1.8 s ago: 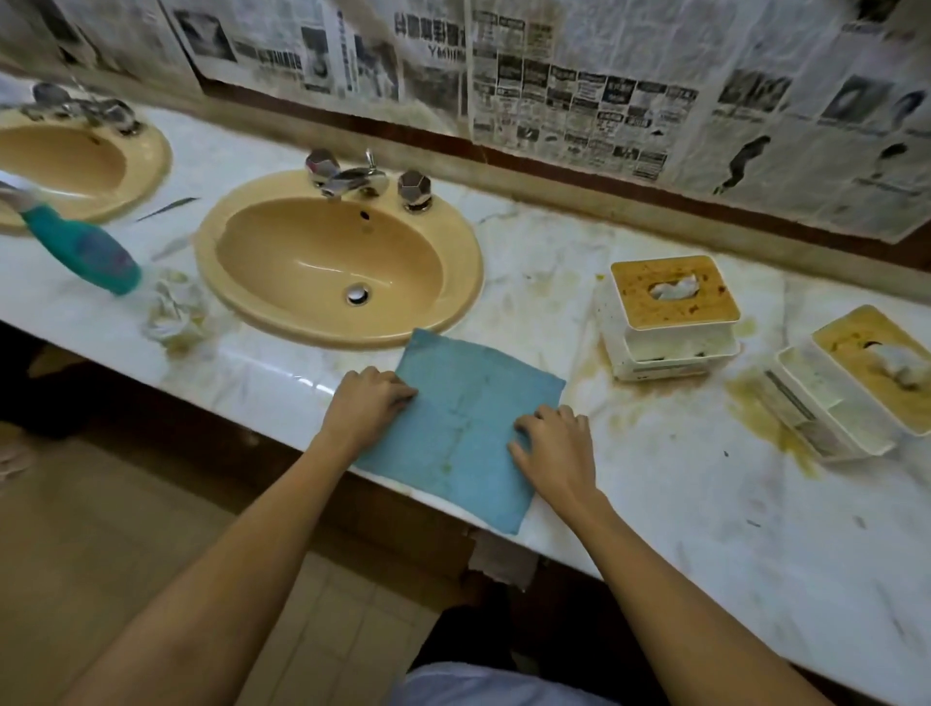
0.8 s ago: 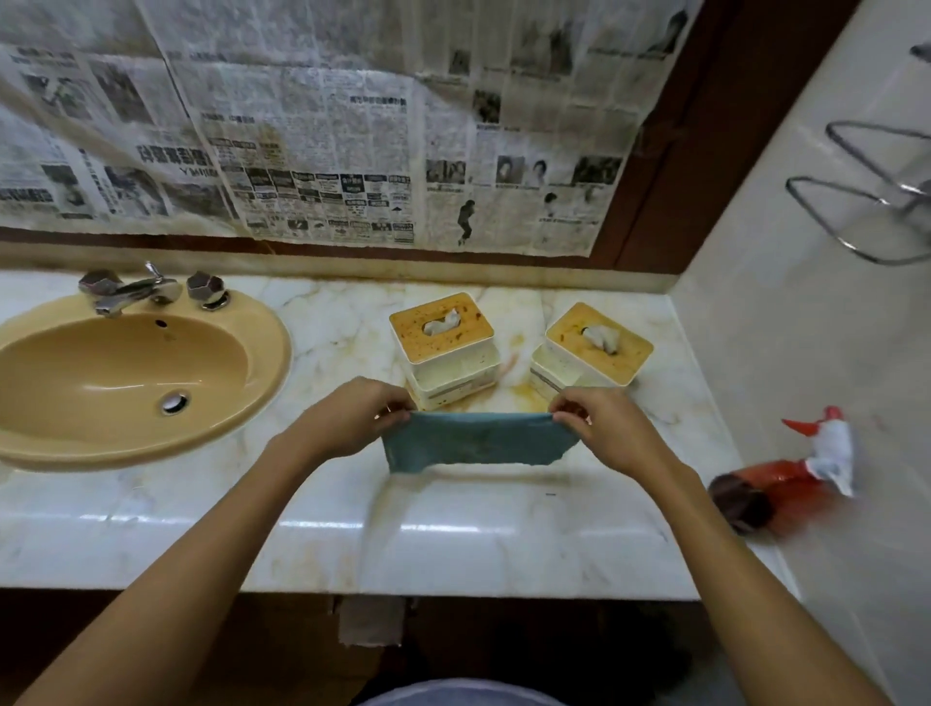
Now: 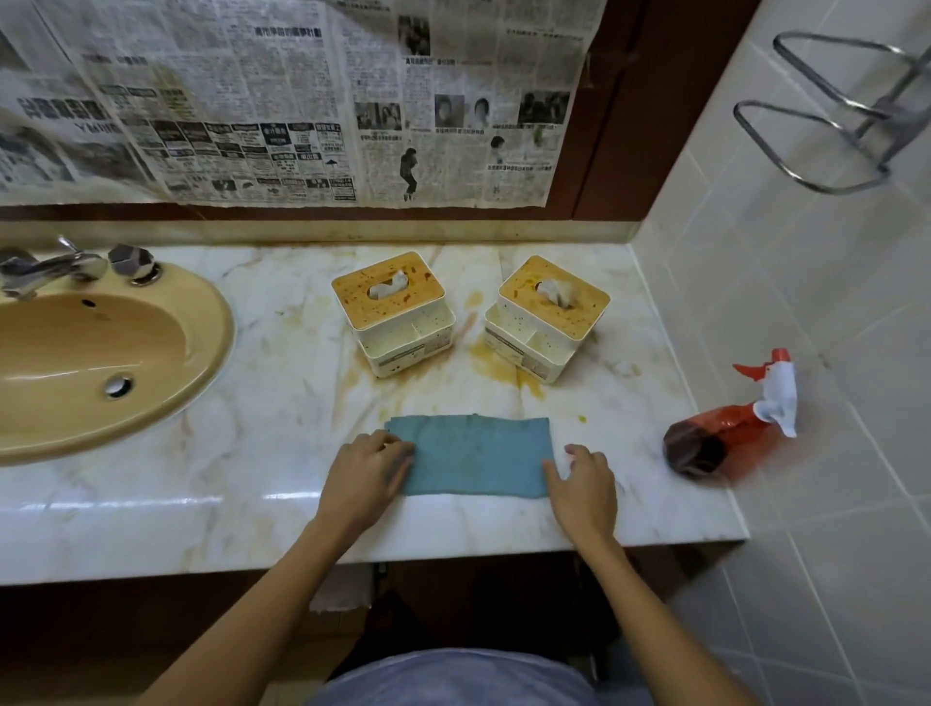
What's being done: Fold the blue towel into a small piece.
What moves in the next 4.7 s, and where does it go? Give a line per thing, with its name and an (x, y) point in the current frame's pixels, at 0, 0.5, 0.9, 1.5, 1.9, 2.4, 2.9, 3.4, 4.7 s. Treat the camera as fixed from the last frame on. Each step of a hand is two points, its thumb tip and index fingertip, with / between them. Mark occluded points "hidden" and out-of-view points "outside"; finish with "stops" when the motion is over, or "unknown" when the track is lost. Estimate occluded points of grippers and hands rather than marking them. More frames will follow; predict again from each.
blue towel: (473, 454) (463, 455) (429, 452) (422, 451) (424, 455) (438, 453) (414, 447) (421, 448) (447, 361)
left hand: (405, 459)/(407, 452) (386, 460)/(391, 440) (372, 452)/(389, 440) (397, 458)/(384, 435) (391, 463)/(397, 426) (410, 470)/(410, 429) (376, 434)/(386, 429) (411, 420)/(399, 430) (352, 371)/(329, 347)
right hand: (548, 461)/(568, 449) (536, 460)/(545, 466) (462, 437)/(462, 422) (444, 453)/(470, 436) (453, 455)/(459, 456) (473, 445)/(470, 433) (417, 468)/(423, 451) (416, 493)/(419, 483) (441, 366)/(448, 350)

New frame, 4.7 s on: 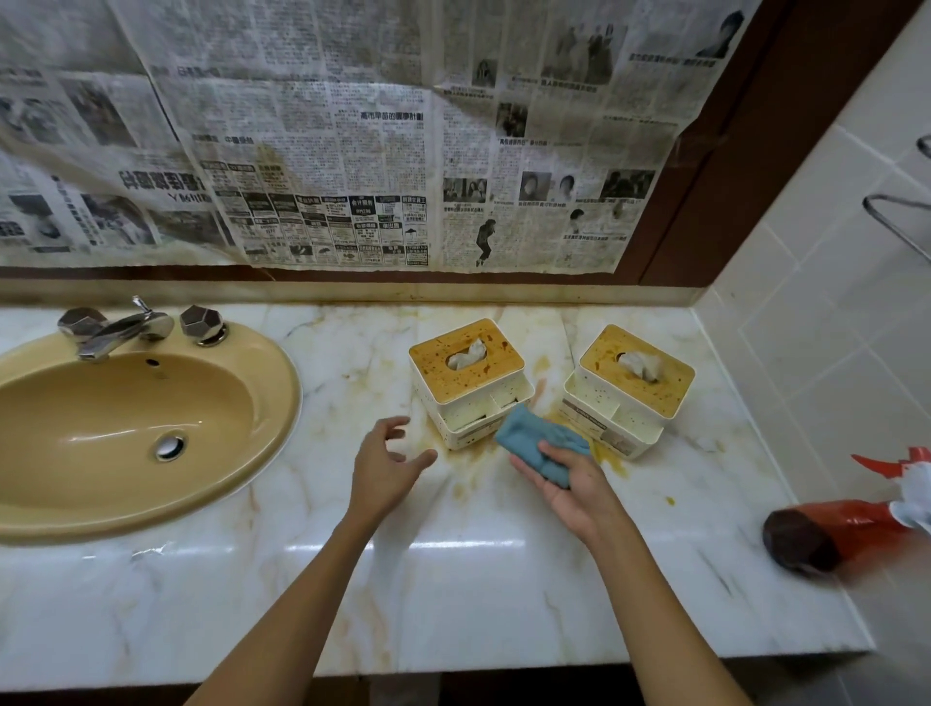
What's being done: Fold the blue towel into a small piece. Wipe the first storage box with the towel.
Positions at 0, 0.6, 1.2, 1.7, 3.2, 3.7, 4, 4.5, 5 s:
blue towel: (538, 441) (506, 304) (510, 358) (507, 358) (431, 378) (473, 318) (443, 332) (429, 364) (422, 362)
left hand: (435, 449)/(409, 420) (470, 407)/(417, 345) (466, 406)/(424, 346) (466, 407)/(425, 346) (451, 397)/(424, 351) (467, 405)/(417, 344) (466, 407)/(417, 345) (465, 409)/(413, 347) (463, 408)/(412, 351)
right hand: (535, 447)/(537, 428) (526, 322)/(501, 289) (536, 395)/(501, 350) (535, 387)/(499, 342) (450, 403)/(417, 372) (488, 326)/(480, 325) (458, 344)/(447, 337) (448, 357)/(446, 367) (446, 364)/(417, 367)

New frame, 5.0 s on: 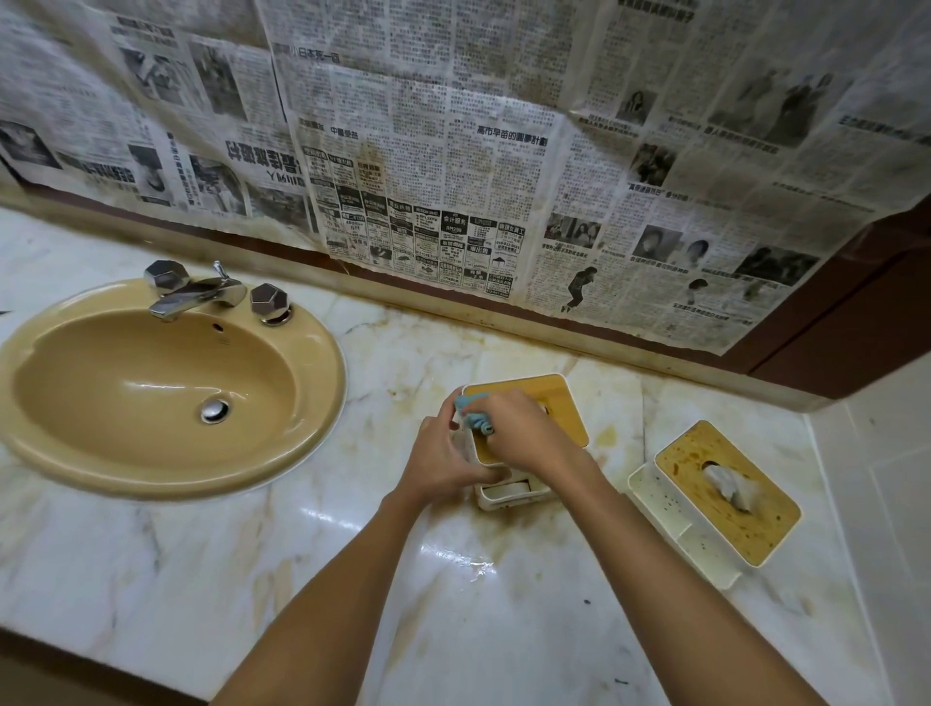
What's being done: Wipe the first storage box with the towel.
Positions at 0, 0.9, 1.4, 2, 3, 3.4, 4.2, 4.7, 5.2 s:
blue towel: (474, 415) (577, 422) (530, 387) (568, 406) (602, 442) (635, 440) (592, 452) (581, 443) (586, 435)
left hand: (506, 474)/(467, 391) (511, 474)/(473, 389) (511, 475)/(471, 388) (510, 474)/(473, 388) (520, 478)/(468, 383) (542, 475)/(531, 359) (549, 488)/(501, 374) (524, 512)/(509, 386) (521, 510)/(506, 385)
right hand: (500, 426)/(467, 418) (607, 456)/(563, 423) (569, 394)/(523, 394) (600, 436)/(556, 409) (601, 461)/(589, 423) (657, 416)/(640, 417) (596, 425)/(580, 431) (599, 410)/(569, 431) (588, 420)/(578, 423)

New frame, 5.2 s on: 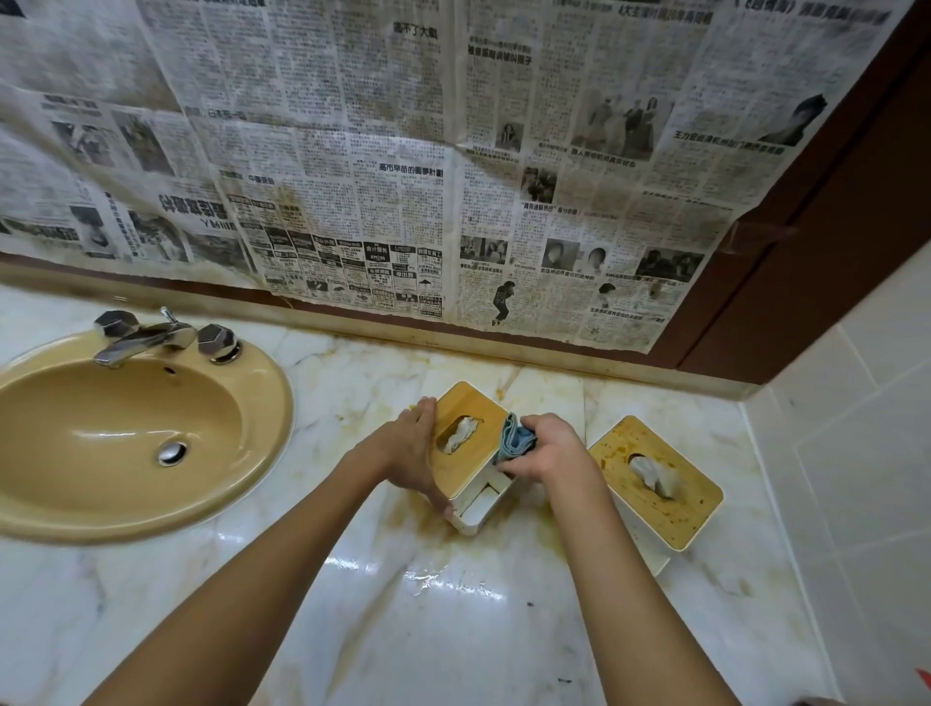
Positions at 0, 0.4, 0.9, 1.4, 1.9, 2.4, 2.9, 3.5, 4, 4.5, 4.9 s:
blue towel: (514, 440) (509, 460) (512, 448) (503, 463) (530, 461) (472, 492) (465, 498) (456, 505) (464, 505) stops
left hand: (452, 518)/(439, 400) (455, 513)/(431, 391) (464, 503)/(431, 390) (460, 505)/(437, 392) (456, 508)/(440, 397) (447, 512)/(443, 403) (444, 508)/(440, 406) (443, 508)/(444, 402) (456, 493)/(416, 399) (459, 503)/(417, 403) (453, 510)/(427, 407)
right hand: (516, 425)/(504, 429) (505, 447)/(501, 444) (522, 460)/(514, 445) (505, 478)/(506, 469) (515, 468)/(522, 467) (480, 493)/(467, 487) (436, 512)/(462, 522) (464, 513)/(464, 501) (476, 521)/(473, 519) (444, 544)/(467, 529) (445, 529)/(462, 538)

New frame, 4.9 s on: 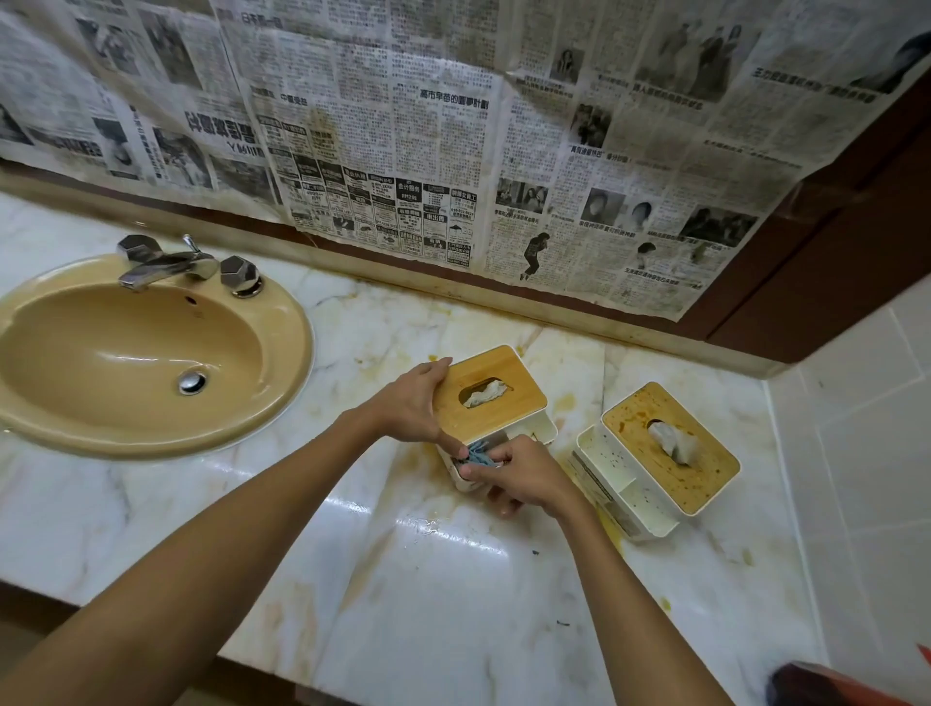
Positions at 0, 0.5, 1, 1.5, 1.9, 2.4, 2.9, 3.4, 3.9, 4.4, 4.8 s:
blue towel: (480, 457) (470, 463) (467, 451) (473, 449) (477, 448) (483, 441) (490, 434) (488, 444) (485, 456) (484, 452) (462, 460)
left hand: (469, 456)/(449, 356) (464, 457)/(455, 357) (456, 452)/(461, 354) stops
right hand: (460, 474)/(476, 484) (484, 461)/(489, 459) (500, 477)/(465, 478) (506, 465)/(469, 465) (511, 477)/(452, 453) (494, 468)/(489, 454) (500, 452)/(486, 446) (496, 471)/(493, 458) (499, 456)/(480, 443) (496, 461)/(498, 439) (451, 462)/(455, 462)

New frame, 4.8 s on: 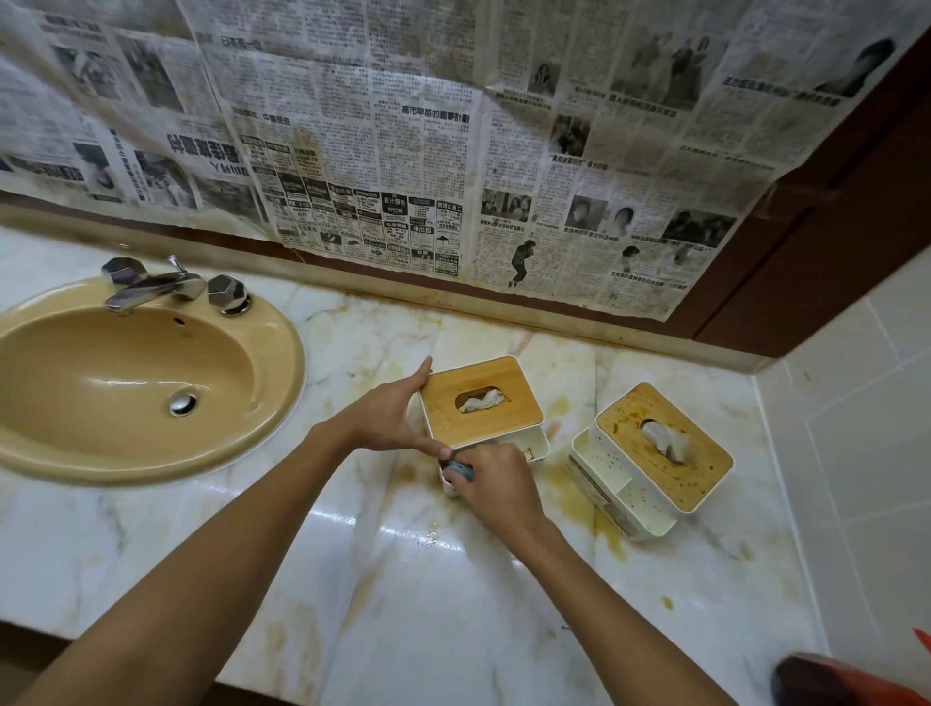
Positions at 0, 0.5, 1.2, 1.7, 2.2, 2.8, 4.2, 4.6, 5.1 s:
blue towel: (460, 469) (452, 469) (544, 442) (512, 468) (511, 460) (508, 468) (586, 363) (577, 378) (582, 389)
white storage box with wooden lid: (483, 419) (483, 418) (485, 423) (484, 421) (484, 420) (484, 424) (508, 412) (500, 399) (492, 382)
left hand: (452, 457)/(430, 357) (452, 455)/(432, 359) (465, 467)/(440, 358) (456, 463)/(442, 357) (455, 463)/(445, 360) (454, 464)/(448, 360) (503, 434)/(516, 319) (493, 425)/(507, 316) (498, 393)/(495, 296)
right hand: (448, 471)/(452, 472) (463, 485)/(467, 491) (560, 443)/(551, 426) (508, 470)/(516, 470) (526, 472)/(500, 460) (534, 467)/(510, 464) (584, 361)/(580, 328) (580, 392)/(573, 349) (584, 402)/(572, 357)

